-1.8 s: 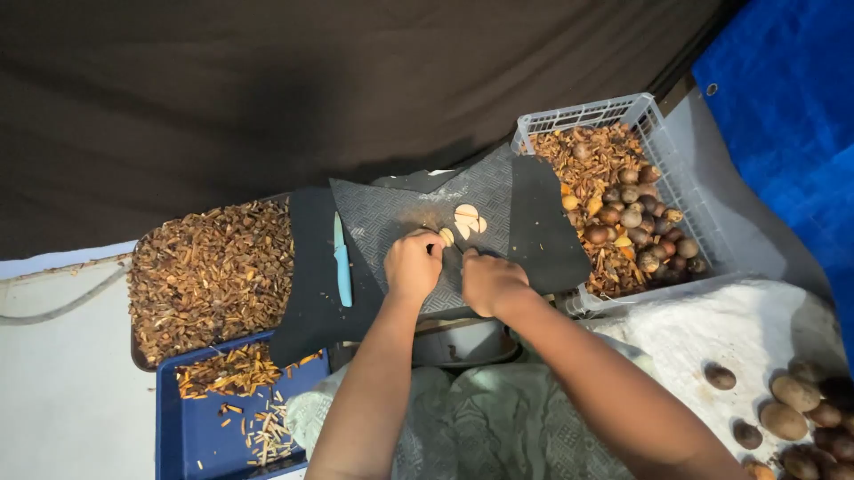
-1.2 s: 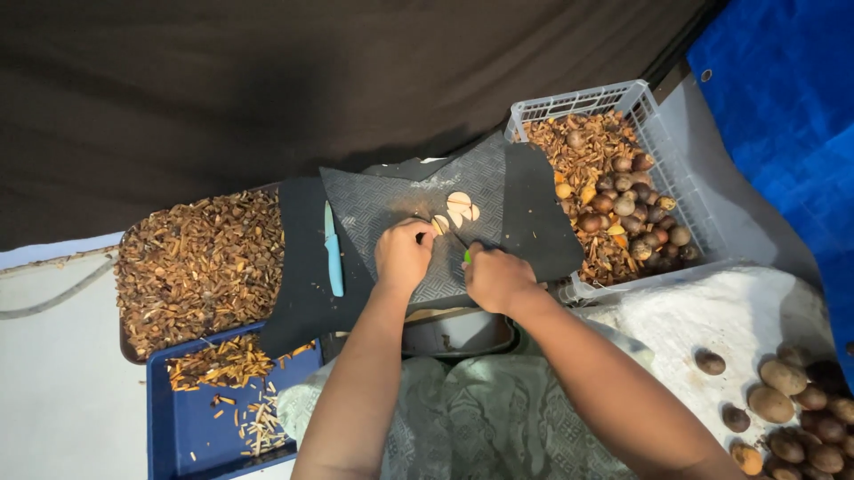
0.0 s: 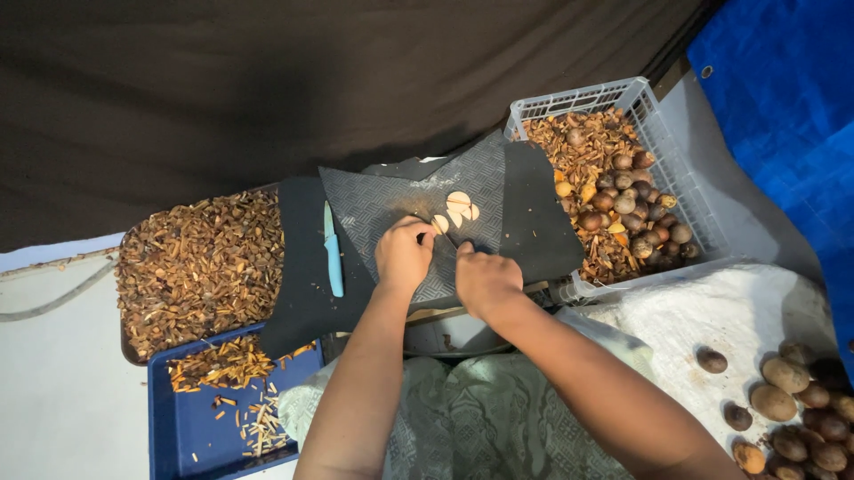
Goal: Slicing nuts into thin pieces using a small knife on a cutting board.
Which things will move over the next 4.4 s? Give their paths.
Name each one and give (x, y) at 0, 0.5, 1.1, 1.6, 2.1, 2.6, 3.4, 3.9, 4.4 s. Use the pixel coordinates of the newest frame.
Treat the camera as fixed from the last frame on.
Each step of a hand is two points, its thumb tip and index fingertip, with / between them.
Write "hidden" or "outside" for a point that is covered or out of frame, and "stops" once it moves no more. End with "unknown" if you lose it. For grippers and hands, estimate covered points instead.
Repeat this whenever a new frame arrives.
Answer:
right hand: (478, 272)/(475, 259) (477, 271)/(474, 259) (475, 271)/(474, 264) (474, 268)/(473, 261) (473, 268)/(471, 261) (468, 267)/(471, 265) stops

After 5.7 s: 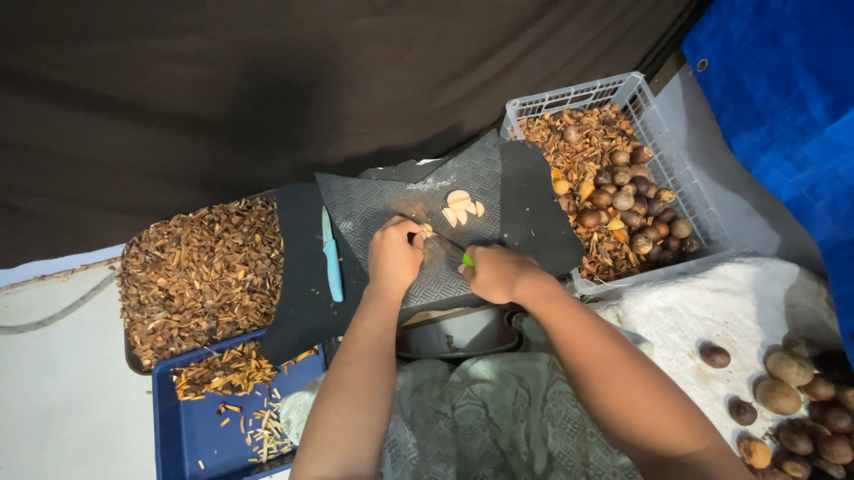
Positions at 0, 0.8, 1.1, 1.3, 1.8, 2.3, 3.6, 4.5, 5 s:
green-handled knife: (456, 249) (467, 239) (471, 238) (468, 239) (468, 242) (466, 235) (484, 215) (480, 223) (471, 226)
pale nut slice: (427, 231) (425, 230) (426, 230) (422, 228) (420, 225) (402, 210) hidden hidden hidden
left hand: (420, 239)/(423, 236) (418, 237)/(427, 230) (421, 236)/(419, 235) (418, 232)/(415, 236) (418, 231)/(410, 231) (401, 221)/(397, 222) (407, 232)/(406, 203) (454, 228)/(447, 218) (439, 238)/(431, 216)
right hand: (466, 267)/(473, 269) (473, 258)/(479, 256) (475, 255)/(480, 253) (473, 257)/(478, 255) (472, 258)/(478, 258) (471, 255)/(478, 250) (485, 237)/(494, 236) (483, 242)/(491, 237) (477, 248)/(485, 244)

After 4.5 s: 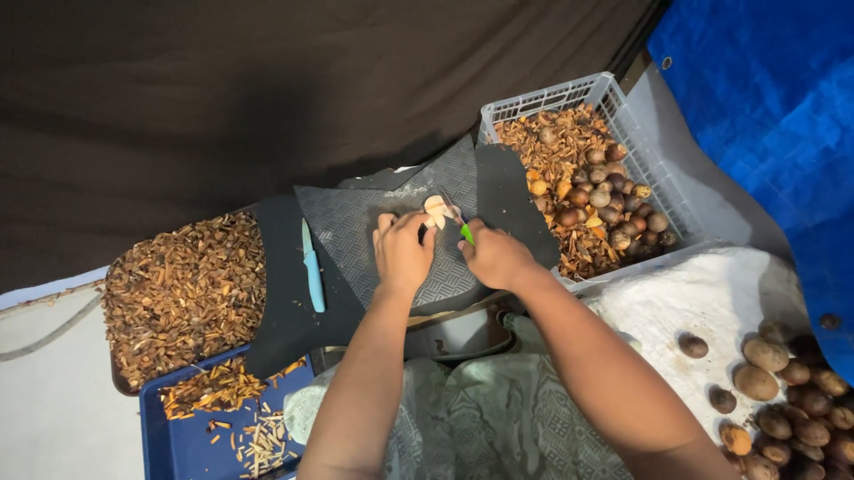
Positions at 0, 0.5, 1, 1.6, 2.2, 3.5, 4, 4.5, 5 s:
green-handled knife: (460, 224) (453, 228) (455, 229) (450, 237) (428, 249) stops
pale nut slice: (430, 220) (423, 224) (425, 223) (409, 231) stops
left hand: (436, 230)/(429, 221) (422, 241)/(413, 220) (426, 236)/(423, 225) (410, 239)/(412, 232) (402, 246)/(395, 231) (407, 246)/(409, 242) stops
right hand: (465, 243)/(473, 238) (459, 249)/(468, 245) (461, 250)/(469, 244) (455, 256)/(462, 250) (433, 266)/(445, 262) (443, 270)/(445, 264) (434, 269)/(446, 264) (436, 268)/(446, 267) (442, 265)/(447, 265)

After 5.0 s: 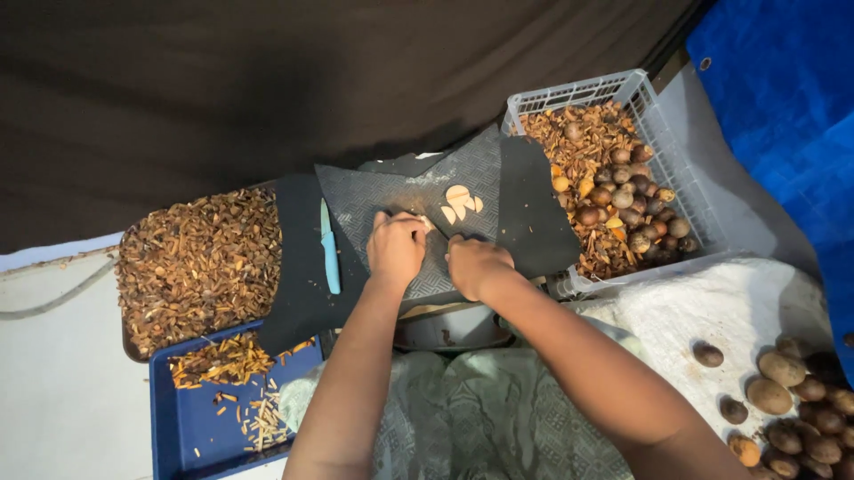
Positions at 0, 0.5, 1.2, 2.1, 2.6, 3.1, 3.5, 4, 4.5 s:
green-handled knife: (446, 239) (442, 237) (466, 234) (457, 239) (458, 240) (464, 232) (463, 232) (468, 232) (469, 224)
pale nut slice: (424, 221) (424, 222) (425, 224) (425, 224) (423, 225) (428, 226) (419, 221) (245, 313) hidden
left hand: (423, 233)/(426, 232) (422, 234)/(426, 231) (426, 232)/(423, 229) (421, 231)/(420, 227) (420, 230)/(423, 217) (422, 230)/(417, 231) (412, 229)/(410, 230) (250, 328)/(250, 328) (245, 359)/(233, 350)
right hand: (461, 255)/(465, 256) (461, 256)/(461, 252) (470, 250)/(480, 248) (463, 259)/(472, 254) (463, 257)/(471, 252) (469, 250)/(477, 247) (467, 251)/(476, 247) (470, 252)/(479, 247) (472, 245)/(480, 240)

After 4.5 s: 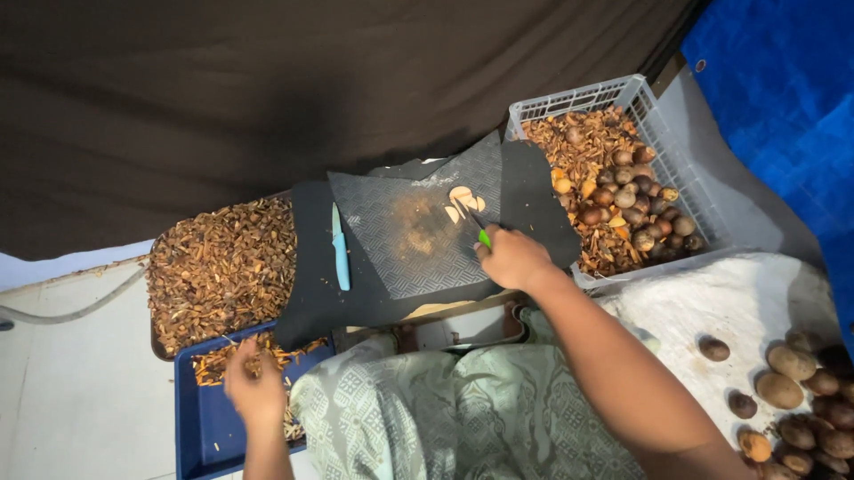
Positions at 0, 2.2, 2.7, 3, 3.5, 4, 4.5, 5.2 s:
green-handled knife: (479, 228) (468, 237) (466, 236) (478, 233) (470, 245) (463, 242) stops
right hand: (482, 248)/(490, 243) (473, 254)/(479, 251) (473, 255)/(479, 253) (483, 251)/(489, 250) (475, 258)/(481, 256) (469, 258)/(477, 255) (473, 263)/(476, 255) (480, 262)/(478, 257)

